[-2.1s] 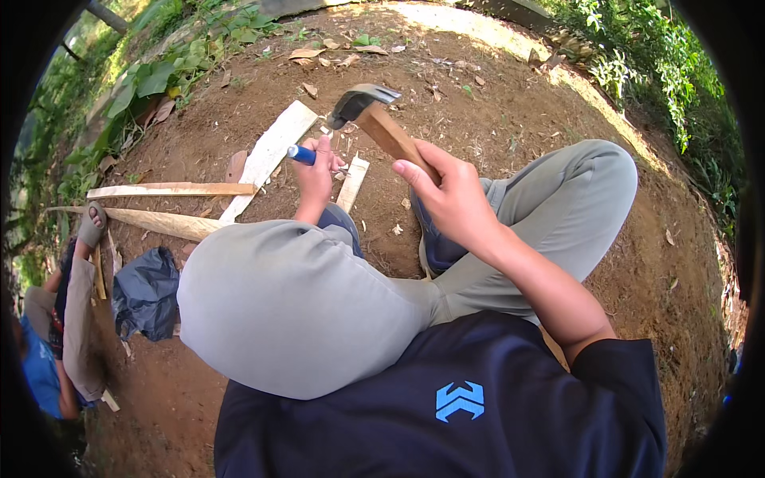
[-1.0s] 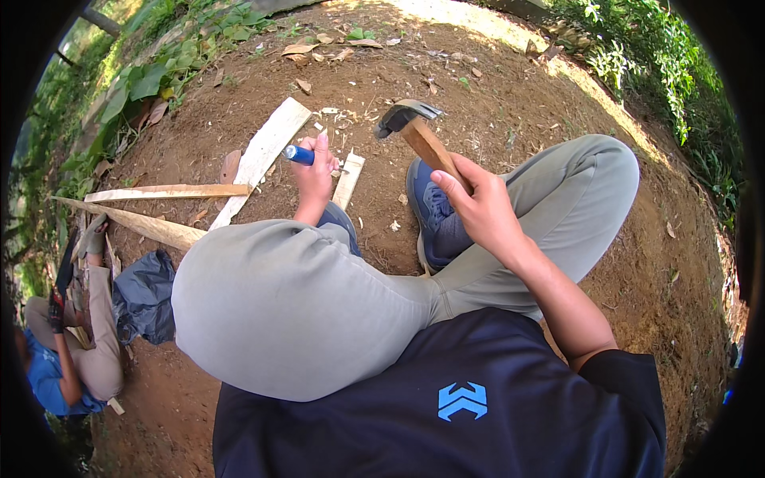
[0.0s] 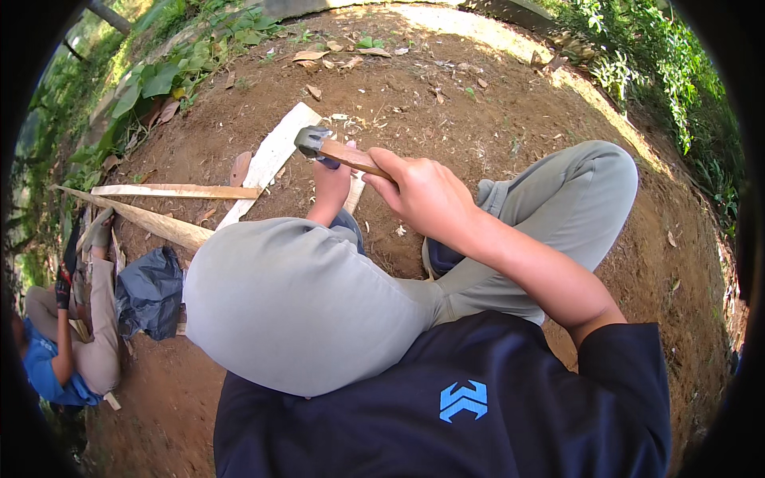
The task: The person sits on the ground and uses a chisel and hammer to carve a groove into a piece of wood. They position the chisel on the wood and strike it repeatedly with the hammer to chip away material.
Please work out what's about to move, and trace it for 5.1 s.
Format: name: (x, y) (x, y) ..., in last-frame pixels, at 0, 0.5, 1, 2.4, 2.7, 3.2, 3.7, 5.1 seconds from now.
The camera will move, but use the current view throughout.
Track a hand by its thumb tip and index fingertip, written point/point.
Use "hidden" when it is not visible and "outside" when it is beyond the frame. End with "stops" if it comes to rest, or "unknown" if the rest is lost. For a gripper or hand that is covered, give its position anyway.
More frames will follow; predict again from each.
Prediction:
claw hammer with wooden handle: (354, 159) (435, 147) (425, 150) (376, 155) (407, 140) (432, 148) (404, 138) (455, 142)
blue-handled chisel: (331, 164) (302, 159) (319, 162) (343, 159) (331, 156) (328, 161) (346, 159) (302, 161)
left hand: (351, 149)/(354, 152) (314, 137)/(313, 157) (337, 141)/(333, 161) (359, 148)/(362, 151) (350, 139)/(346, 154) (347, 141)/(343, 159) (365, 146)/(360, 160) (324, 165)/(313, 173)
right hand: (370, 181)/(376, 155) (443, 172)/(443, 170) (434, 176)/(437, 168) (388, 176)/(392, 152) (419, 164)/(423, 146) (443, 173)/(444, 157) (418, 170)/(420, 139) (445, 155)/(447, 159)

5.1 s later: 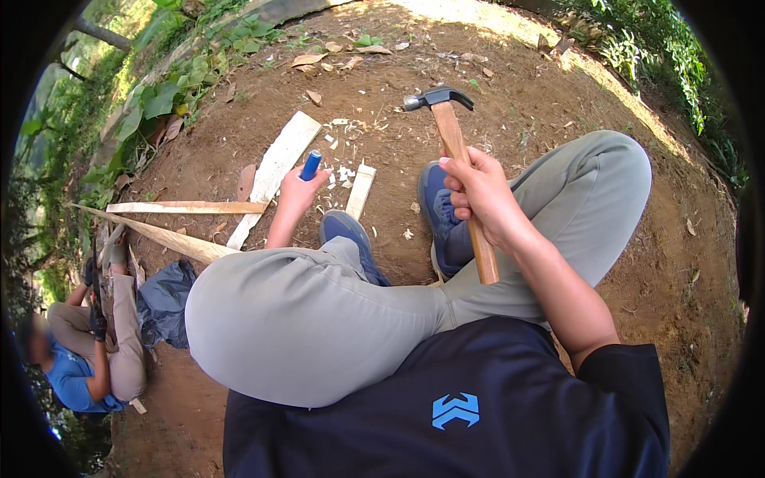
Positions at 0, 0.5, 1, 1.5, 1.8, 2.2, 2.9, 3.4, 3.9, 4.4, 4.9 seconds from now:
claw hammer with wooden handle: (455, 146) (437, 160) (439, 163) (354, 150) (367, 118) (410, 96) (403, 84) (392, 99) (420, 91) (406, 121) (403, 131)
blue-handled chisel: (310, 168) (353, 181) (326, 161) (293, 154) (243, 177) (131, 206) (251, 94) (306, 107) (288, 107) (330, 132) (321, 118)
short pale piece of wood: (360, 191) (368, 189) (353, 170) (326, 159) (328, 135) (374, 136) (395, 78) (407, 97) (394, 111) (408, 111) (408, 119)
left hand: (331, 171)/(321, 179) (370, 199)/(352, 178) (350, 176)/(333, 163) (322, 155)/(311, 150) (262, 167)/(259, 171) (144, 182)/(150, 198) (292, 93)/(267, 101) (341, 126)/(305, 106) (315, 132)/(288, 96) (333, 149)/(337, 102) (342, 139)/(320, 109)
right hand: (445, 160)/(448, 164) (423, 177)/(428, 173) (417, 180)/(427, 173) (340, 176)/(360, 153) (347, 147)/(364, 122) (371, 129)/(397, 109) (367, 89)/(385, 85) (356, 99)/(370, 95) (390, 67)/(397, 72) (396, 65)/(399, 76) (401, 66)/(394, 88)

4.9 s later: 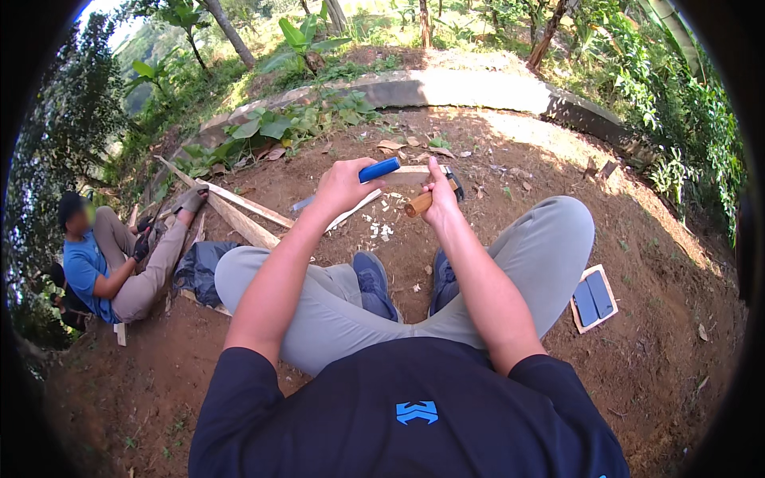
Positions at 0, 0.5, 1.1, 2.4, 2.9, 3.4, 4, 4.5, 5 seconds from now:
claw hammer with wooden handle: (426, 201) (416, 218) (414, 188) (383, 222) (427, 182) (424, 202) (425, 203) (422, 204) (415, 195)
blue-handled chisel: (374, 171) (368, 161) (343, 147) (308, 198) (354, 210) (352, 220) (358, 224) (358, 222) (362, 227)
short pale piece of wood: (409, 172) (386, 184) (393, 195) (371, 243) (377, 247) stops
left hand: (382, 186)/(376, 167) (375, 172)/(368, 163) (352, 153)/(341, 148) (324, 195)/(320, 204) (358, 205)/(356, 202) (355, 215)/(352, 211) (366, 224)/(362, 215) (373, 218)/(371, 226) (380, 225)/(375, 231)
right hand: (432, 156)/(427, 172) (402, 179)/(411, 192) (386, 192)/(404, 190) (378, 232)/(389, 230) (415, 193)/(429, 194) (416, 215)/(429, 216) (416, 216)/(429, 216) (413, 215)/(426, 215) (405, 208)/(418, 206)

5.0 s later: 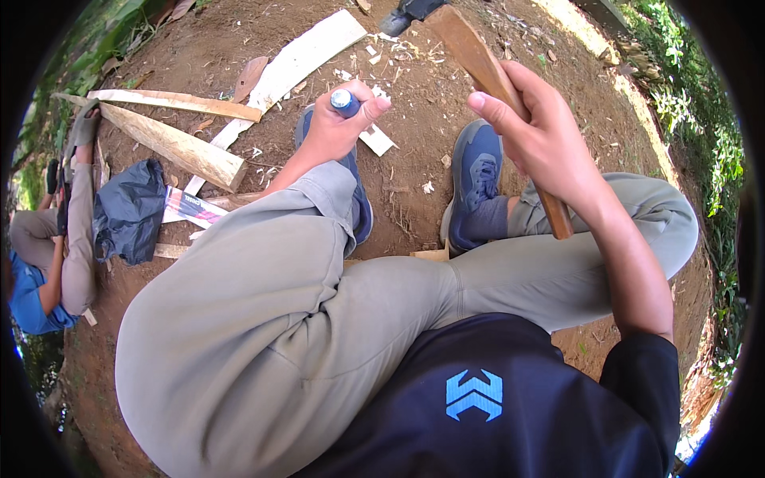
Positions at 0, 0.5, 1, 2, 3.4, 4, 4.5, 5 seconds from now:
claw hammer with wooden handle: (490, 75) (268, 13) (332, 32) (402, 64) (421, 106) (408, 36) (257, 49) (319, 21)
blue-handled chisel: (347, 106) (323, 78) (332, 72) (279, 91) (310, 91) (310, 101) (304, 105) (313, 102)
left hand: (383, 102)/(372, 112) (349, 59)/(339, 79) (351, 54)/(341, 74) (257, 56)/(260, 73) (289, 51)/(300, 72) (284, 71)/(300, 89) (300, 74)/(303, 94) (307, 62)/(307, 86)
right hand: (473, 102)/(486, 93) (296, 2)/outside outside (376, 109)/(406, 84) (393, 123)/(417, 120) (379, 53)/(405, 50) (279, 55)/(306, 40) (325, 42)/(349, 27)

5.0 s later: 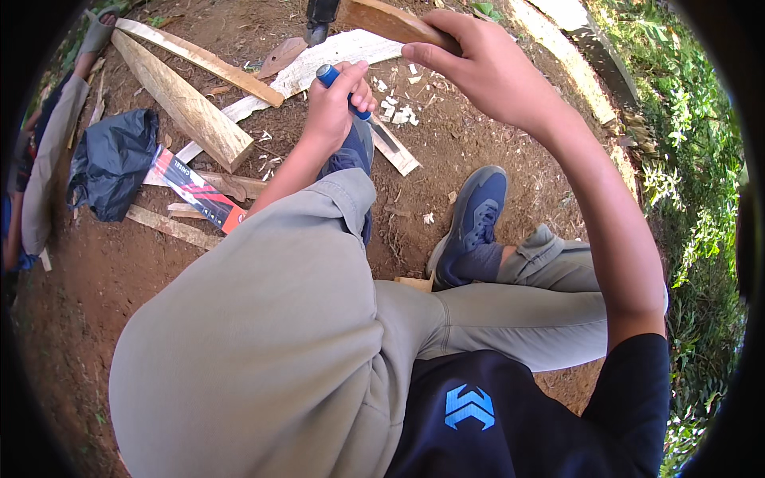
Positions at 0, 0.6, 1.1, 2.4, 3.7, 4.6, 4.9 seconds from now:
claw hammer with wooden handle: (406, 27) (434, 23) (332, 21) (283, 42) (304, 47) hidden hidden
left hand: (361, 61)/(352, 86) (380, 73)/(367, 99) (364, 67)/(353, 93) (366, 60)/(355, 82) (362, 69)/(354, 86) (368, 68)/(364, 83) (366, 68)/(360, 84)
right hand: (407, 51)/(429, 45) (436, 39)/(466, 52) (351, 11)/(385, 3) (337, 4)/outside (339, 15)/(365, 1) (327, 4)/outside (325, 1)/outside

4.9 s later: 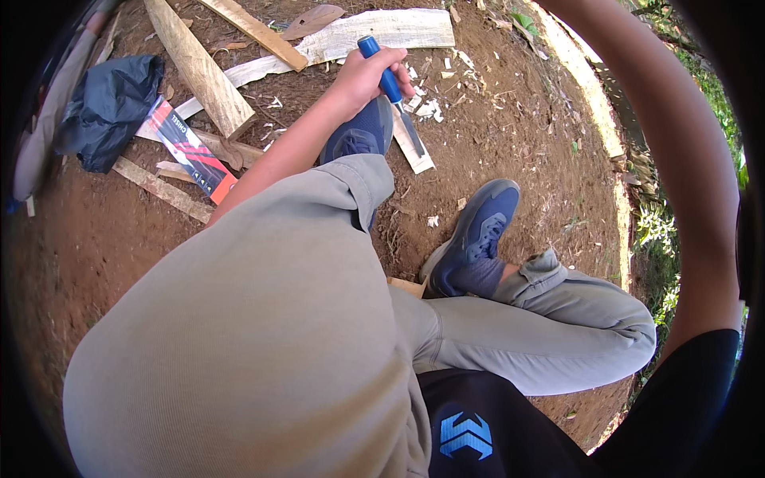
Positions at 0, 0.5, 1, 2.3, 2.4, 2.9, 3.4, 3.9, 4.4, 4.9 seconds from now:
claw hammer with wooden handle: hidden hidden hidden hidden (364, 17) (355, 15) (393, 53) (422, 89) (445, 120) (488, 50)
blue-handled chisel: (390, 87) (389, 88) (391, 89) (394, 91) (393, 91) (394, 91) (394, 93) (423, 167) (435, 160) (444, 95)
left hand: (402, 50)/(392, 65) (403, 52)/(394, 68) (405, 53)/(393, 68) (412, 60)/(403, 73) (413, 60)/(405, 74) (413, 61)/(405, 73) (415, 63)/(406, 77) (420, 65)/(405, 84) (407, 54)/(398, 74) (425, 84)/(429, 78)
right hand: outside outside outside outside outside outside outside outside/(496, 5) (430, 154)/(452, 139) (442, 82)/(471, 67)

